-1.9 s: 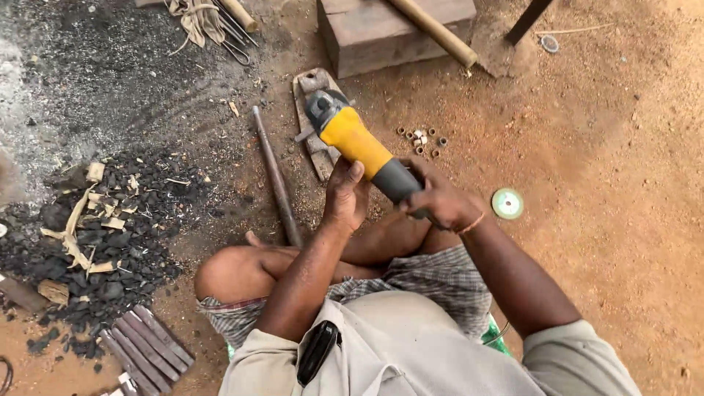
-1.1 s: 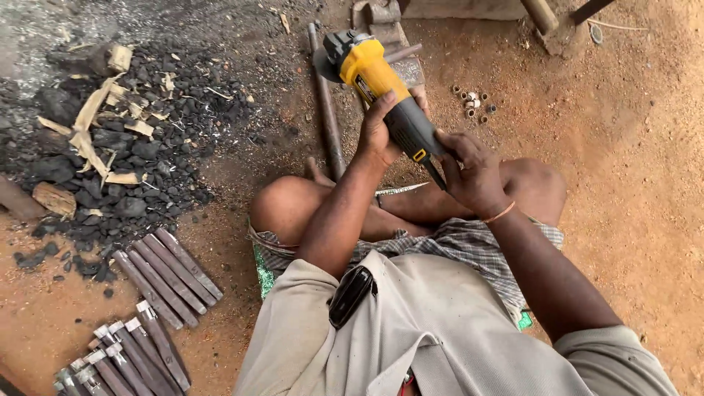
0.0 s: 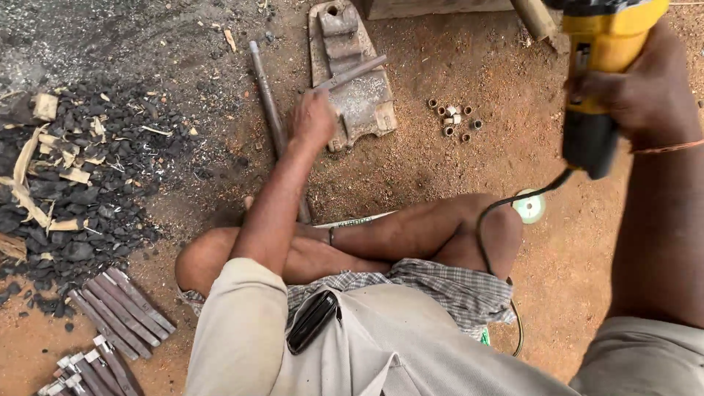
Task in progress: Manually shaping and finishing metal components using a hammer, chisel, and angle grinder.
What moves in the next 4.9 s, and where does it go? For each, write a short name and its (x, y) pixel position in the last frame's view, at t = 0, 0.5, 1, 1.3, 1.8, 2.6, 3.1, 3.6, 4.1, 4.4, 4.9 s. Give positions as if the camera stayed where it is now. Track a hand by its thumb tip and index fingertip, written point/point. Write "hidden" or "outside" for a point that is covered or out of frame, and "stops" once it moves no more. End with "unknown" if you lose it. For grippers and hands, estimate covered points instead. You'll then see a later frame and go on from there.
yellow and black angle grinder: (607, 55) (449, 80) (422, 106) (419, 106) (416, 108) (419, 105) (418, 110) (418, 109) (411, 115) (411, 113) (424, 97)
flat steel chisel bar: (350, 74) (342, 103) (346, 106) (346, 107) (345, 107) (347, 107) (348, 107) (349, 111) (345, 115) (345, 113) (348, 108)
left hand: (329, 118)/(329, 107) (321, 131)/(316, 121) (330, 130)/(324, 126) (334, 131)/(329, 131) (336, 133)/(331, 129) (341, 134)/(331, 131) (337, 136)/(331, 131) stops
right hand: (575, 90)/(584, 41) (437, 107)/(455, 69) (416, 128)/(432, 97) (414, 131)/(428, 95) (412, 135)/(428, 95) (412, 130)/(430, 91) (415, 134)/(433, 98) (414, 132)/(427, 95) (410, 138)/(424, 94) (412, 137)/(428, 99) (430, 117)/(435, 79)

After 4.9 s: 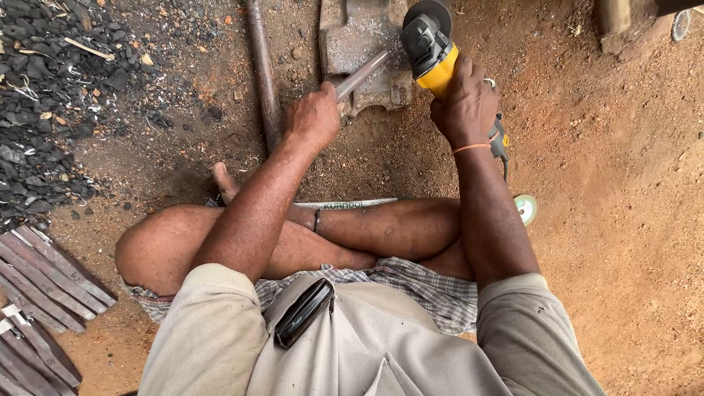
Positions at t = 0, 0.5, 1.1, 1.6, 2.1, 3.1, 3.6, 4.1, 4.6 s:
yellow and black angle grinder: (444, 77) (439, 79) (433, 94) (426, 91) (432, 86) (423, 97) (419, 97) (425, 90) (429, 98)
flat steel chisel bar: (355, 78) (355, 80) (351, 84) (348, 83) (353, 79) (340, 88) (339, 88) (349, 84) (346, 90)
left hand: (331, 105)/(324, 98) (330, 106)/(325, 98) (330, 102)/(323, 98) (330, 102)/(324, 96) (333, 103)/(324, 100) (317, 109)/(313, 99) stops
right hand: (445, 101)/(464, 58) (439, 104)/(462, 58) (425, 122)/(447, 80) (419, 122)/(442, 73) (421, 117)/(448, 73) (417, 125)/(439, 88) (415, 128)/(436, 86) (421, 119)/(445, 80) (424, 127)/(448, 85)

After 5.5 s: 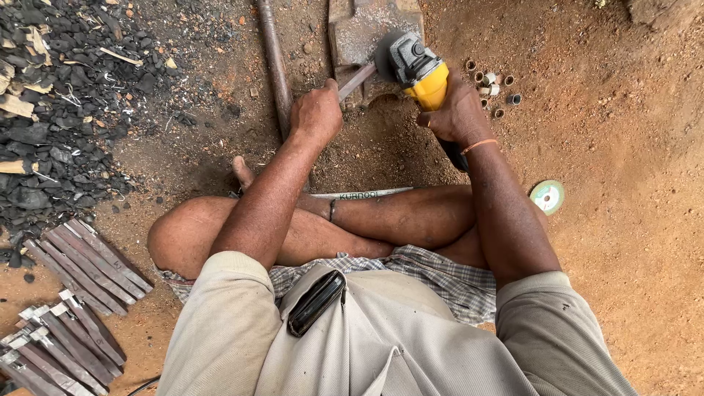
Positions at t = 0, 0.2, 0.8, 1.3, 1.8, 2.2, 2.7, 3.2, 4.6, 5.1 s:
yellow and black angle grinder: (430, 90) (434, 87) (437, 84) (428, 92) (433, 86) (430, 89) (432, 87) (451, 87) (431, 90) (437, 80)

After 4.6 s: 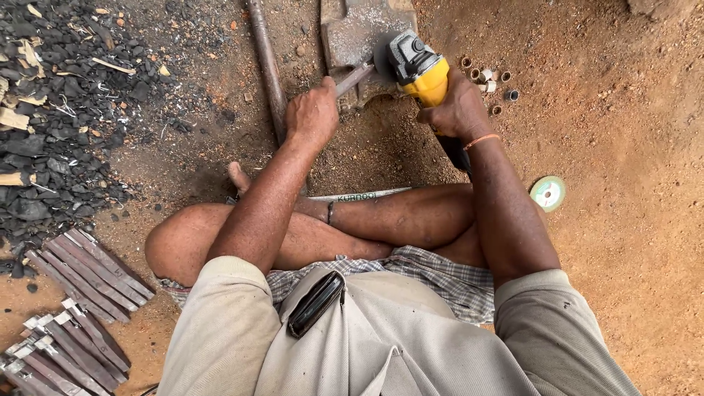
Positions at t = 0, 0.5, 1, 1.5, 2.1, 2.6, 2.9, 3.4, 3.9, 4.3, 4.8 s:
yellow and black angle grinder: (429, 86) (433, 75) (436, 79) (449, 83) (429, 86) (429, 86) (434, 85) (448, 83) (421, 93) stops
right hand: (423, 121)/(443, 79) (432, 111)/(442, 75) (437, 110)/(447, 74) (435, 115)/(457, 75) (426, 122)/(446, 74) (425, 120)/(444, 77) (427, 122)/(449, 74) (436, 118)/(462, 78) (420, 124)/(441, 77) stops

